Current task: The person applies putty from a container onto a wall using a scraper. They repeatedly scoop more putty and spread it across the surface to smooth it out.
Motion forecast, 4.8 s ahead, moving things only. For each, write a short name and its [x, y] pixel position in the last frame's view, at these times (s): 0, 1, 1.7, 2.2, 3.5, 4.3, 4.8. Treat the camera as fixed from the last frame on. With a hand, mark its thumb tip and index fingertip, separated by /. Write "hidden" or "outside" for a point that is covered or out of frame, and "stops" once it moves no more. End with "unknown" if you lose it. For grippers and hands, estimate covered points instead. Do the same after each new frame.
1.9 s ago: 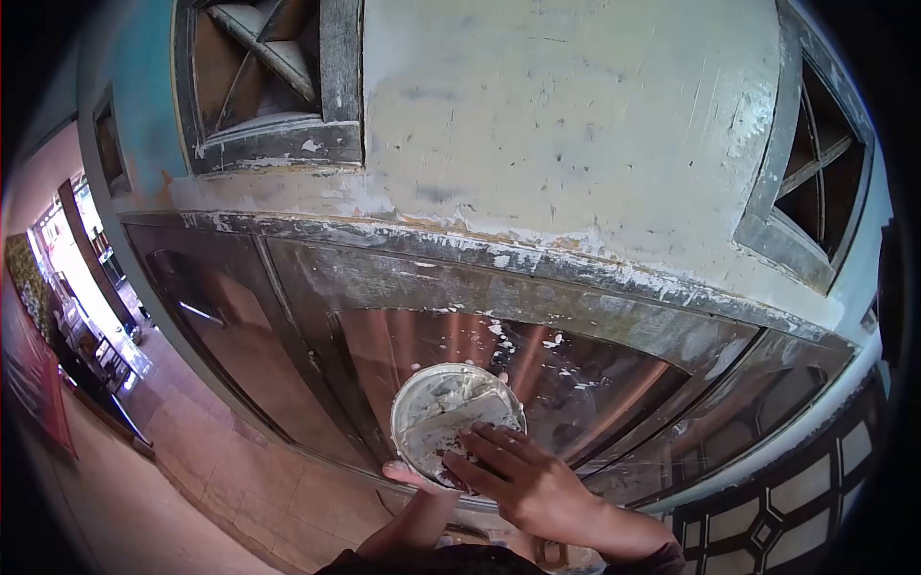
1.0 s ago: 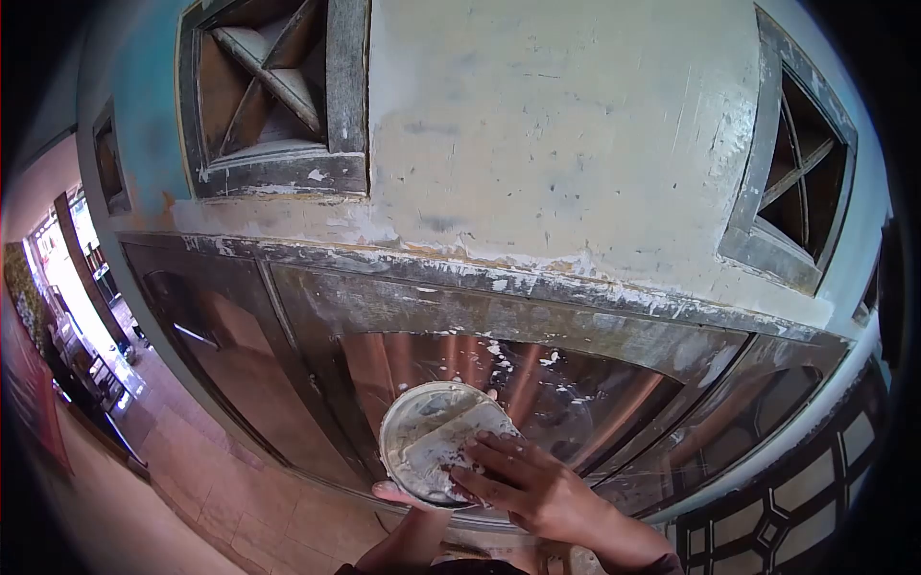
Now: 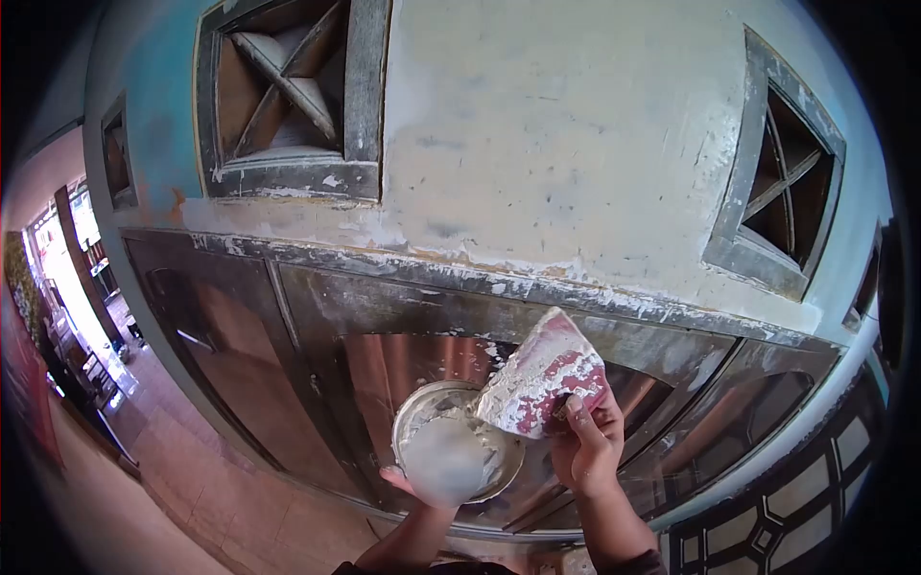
round putty container: [458, 443] [377, 424] [314, 422] [334, 418] [329, 421] stops
red putty-covered scraper: [545, 377] [419, 220] [402, 131] [456, 74] [458, 193] [466, 124] [471, 252]
left hand: [371, 473]/[416, 402] [291, 425]/[386, 360] [247, 428]/[310, 365] [252, 424]/[321, 353] [254, 430]/[322, 365] [246, 429]/[311, 362] [251, 434]/[317, 367]
right hand: [574, 402]/[571, 368] [444, 296]/[401, 240] [437, 179]/[389, 157] [461, 135]/[439, 82] [449, 250]/[434, 190] [470, 188]/[460, 99] [470, 305]/[457, 236]

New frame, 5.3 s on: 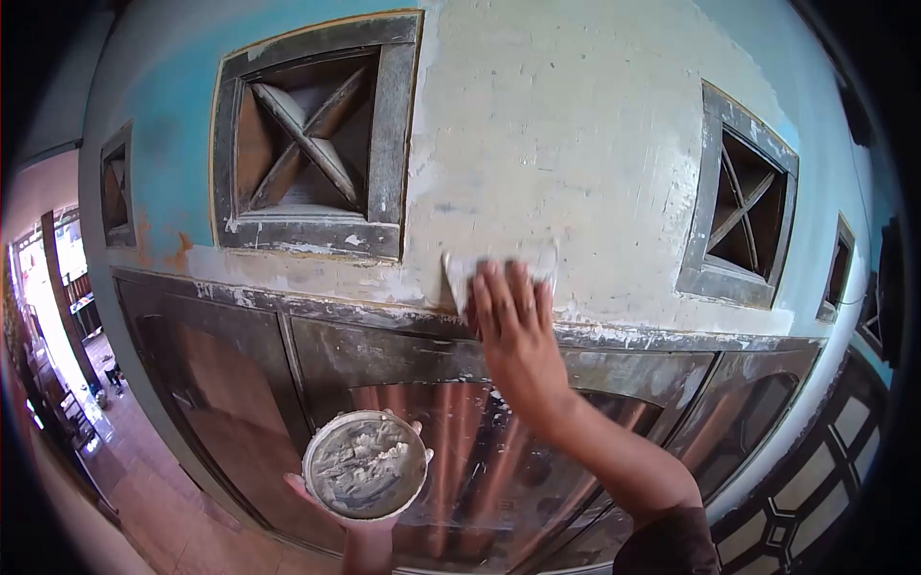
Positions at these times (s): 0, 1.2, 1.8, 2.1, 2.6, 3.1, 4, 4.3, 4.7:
round putty container: [366, 464] [403, 462] [446, 457] [462, 463] [488, 471] [496, 476] [570, 503] stops
red putty-covered scraper: [499, 285] [584, 226] [646, 221] [622, 340] [632, 281] [654, 219] [642, 444] [634, 446] [627, 463]
left hand: [288, 477]/[351, 414] [321, 474]/[398, 411] [358, 476]/[437, 403] [377, 481]/[451, 410] [410, 495]/[477, 421] [416, 499]/[486, 425] [506, 481]/[576, 462] [501, 482]/[569, 463] [511, 479]/[567, 463]
right hand: [492, 327]/[485, 278] [574, 270]/[571, 215] [645, 259]/[640, 207] [609, 385]/[616, 335] [623, 320]/[622, 273] [642, 251]/[642, 207] [653, 458]/[650, 447] [644, 462]/[639, 450] [639, 479]/[630, 456]

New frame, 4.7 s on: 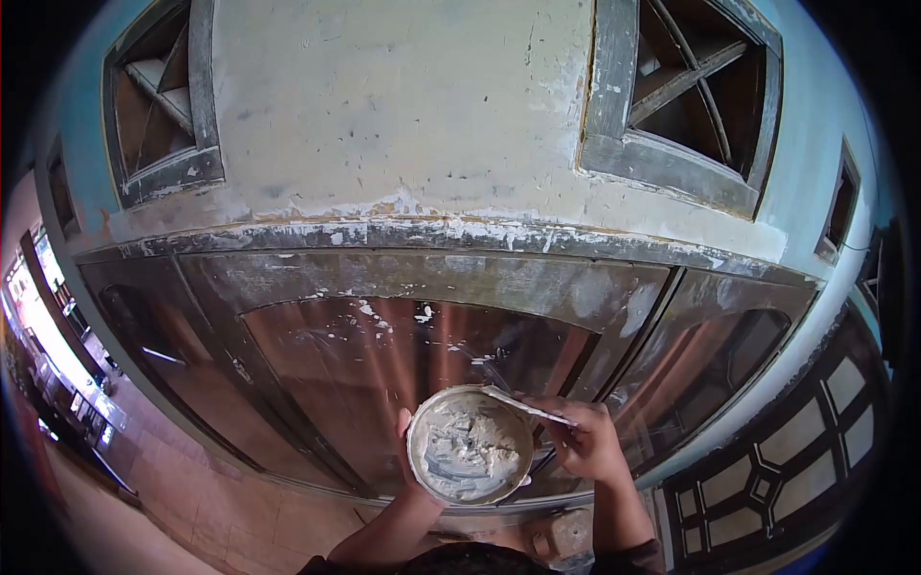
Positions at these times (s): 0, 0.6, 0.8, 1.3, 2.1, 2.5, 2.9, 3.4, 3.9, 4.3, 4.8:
round putty container: [469, 446] [465, 450] [469, 450] [484, 455] [498, 485] [467, 464] [467, 442] [448, 437] [436, 431] [418, 424] [386, 409]
red putty-covered scraper: [530, 407] [559, 391] [580, 390] [552, 435] [535, 414] [561, 416] [512, 448] [472, 463] [460, 460] [440, 440] [396, 432]
left hand: [396, 410]/[463, 396] [395, 413]/[482, 399] [401, 411]/[486, 400] [398, 423]/[474, 406] [430, 445]/[500, 441] [395, 430]/[483, 417] [387, 430]/[454, 397] [372, 432]/[448, 393] [353, 427]/[433, 378] [336, 421]/[420, 375] [302, 401]/[385, 359]
right hand: [550, 430]/[530, 399] [582, 416]/[563, 389] [591, 412]/[587, 397] [569, 414]/[558, 404] [551, 401]/[536, 401] [580, 414]/[572, 403] [540, 486]/[520, 454] [497, 504]/[472, 473] [491, 502]/[460, 472] [472, 488]/[440, 456] [429, 485]/[394, 451]

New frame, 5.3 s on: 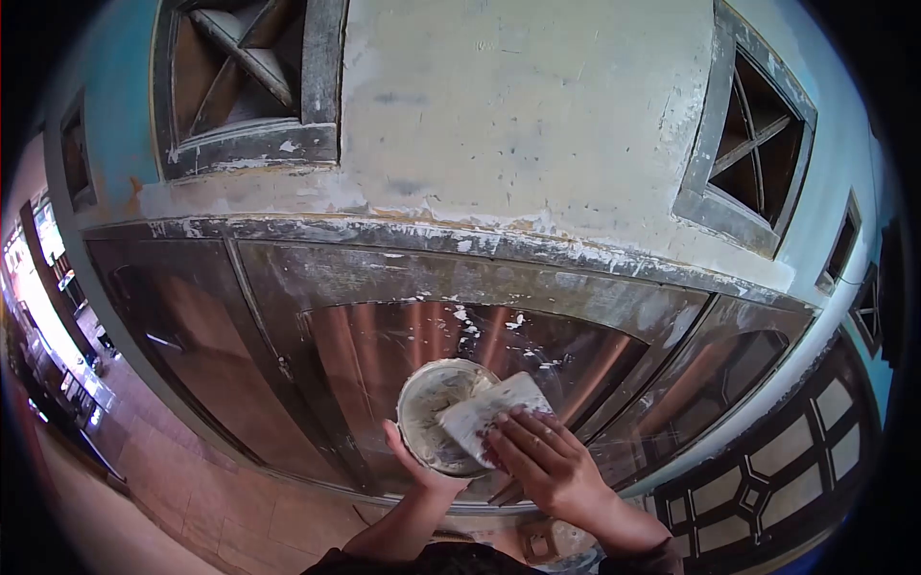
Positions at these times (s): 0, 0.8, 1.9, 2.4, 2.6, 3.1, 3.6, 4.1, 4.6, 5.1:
round putty container: [456, 418] [424, 416] [417, 413] [413, 414] [423, 414] [438, 410] [437, 409] [444, 404] [511, 398] [571, 390]
red putty-covered scraper: [497, 418] [434, 416] [418, 421] [431, 421] [495, 387] [526, 367] [532, 352] [538, 368] [605, 362] [666, 366]
left hand: [374, 422]/[441, 381] [357, 461]/[417, 394] [342, 450]/[394, 374] [336, 450]/[400, 371] [343, 443]/[388, 378] [352, 431]/[404, 367] [348, 421]/[409, 354] [350, 406]/[422, 346] [424, 392]/[485, 323] [498, 387]/[554, 332]
right hand: [513, 470]/[493, 435] [441, 455]/[428, 410] [434, 474]/[411, 431] [463, 469]/[444, 431] [522, 418]/[520, 395] [559, 389]/[550, 352] [555, 374]/[547, 334] [564, 386]/[554, 355] [627, 382]/[612, 362] [681, 383]/[668, 365]

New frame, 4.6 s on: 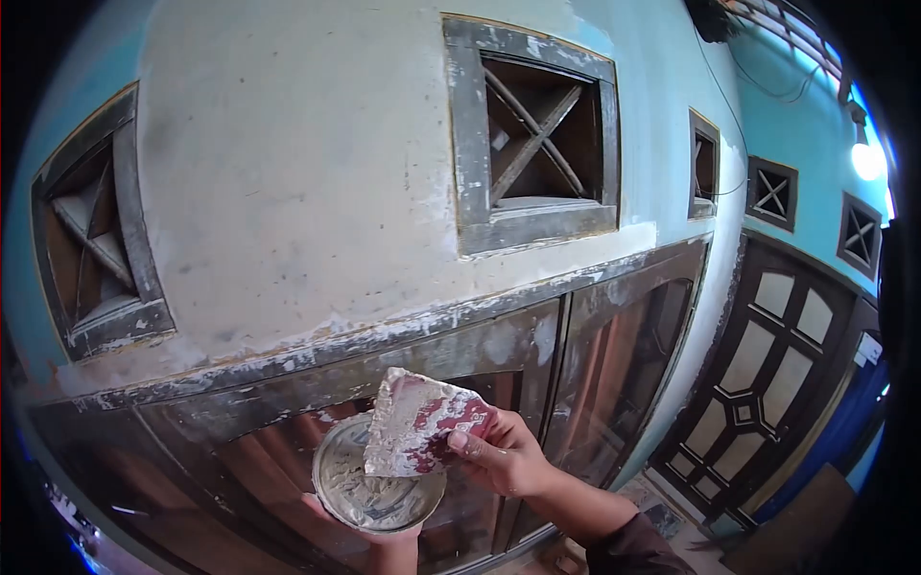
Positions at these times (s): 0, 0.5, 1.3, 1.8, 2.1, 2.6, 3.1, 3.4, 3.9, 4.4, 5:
round putty container: [378, 476] [435, 449] [349, 425] [188, 434] [184, 429] hidden hidden hidden hidden hidden hidden
red putty-covered scraper: [424, 424] [499, 400] [484, 228] outside outside outside outside outside outside outside outside
left hand: [301, 492]/[331, 422] [359, 471]/[397, 407] [258, 448]/[326, 357] [132, 470]/[160, 372] [127, 464]/[145, 379] unknown
right hand: [454, 433]/[433, 422] [525, 408]/[504, 397] [517, 271]/[491, 234] [317, 19]/outside outside outside outside outside outside outside outside

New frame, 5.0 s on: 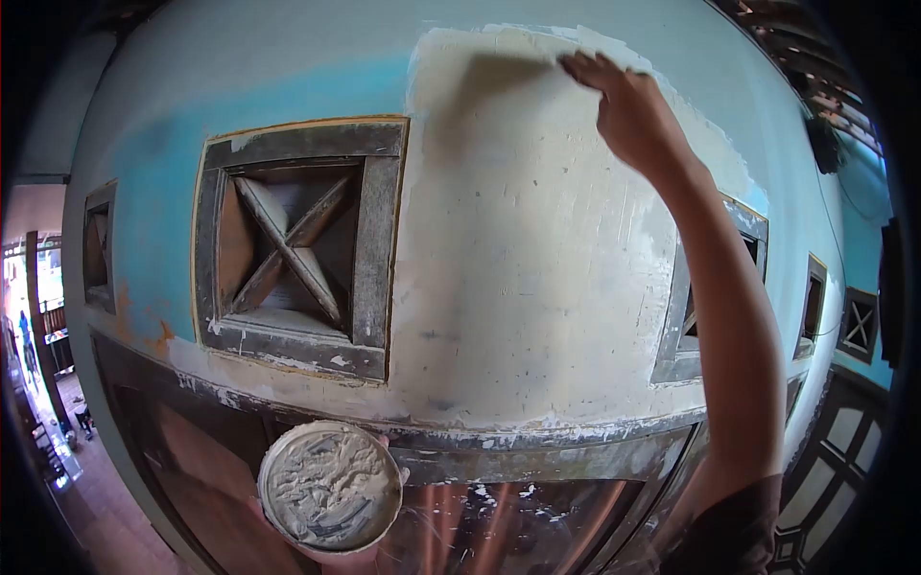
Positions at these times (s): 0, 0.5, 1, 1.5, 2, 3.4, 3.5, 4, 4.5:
round putty container: hidden hidden hidden [379, 513] [460, 537] [536, 548] [536, 548] [538, 549] [551, 547]
red putty-covered scraper: [587, 68] [582, 105] [586, 193] [601, 252] [624, 303] [582, 542] [576, 545] [568, 555] [572, 556]
right hand: [609, 102]/[558, 64] [620, 128]/[564, 91] [619, 231]/[571, 187] [622, 300]/[584, 254] [620, 350]/[610, 311] [604, 566]/[588, 549] [600, 569]/[584, 552] outside/[574, 562] outside/[581, 563]

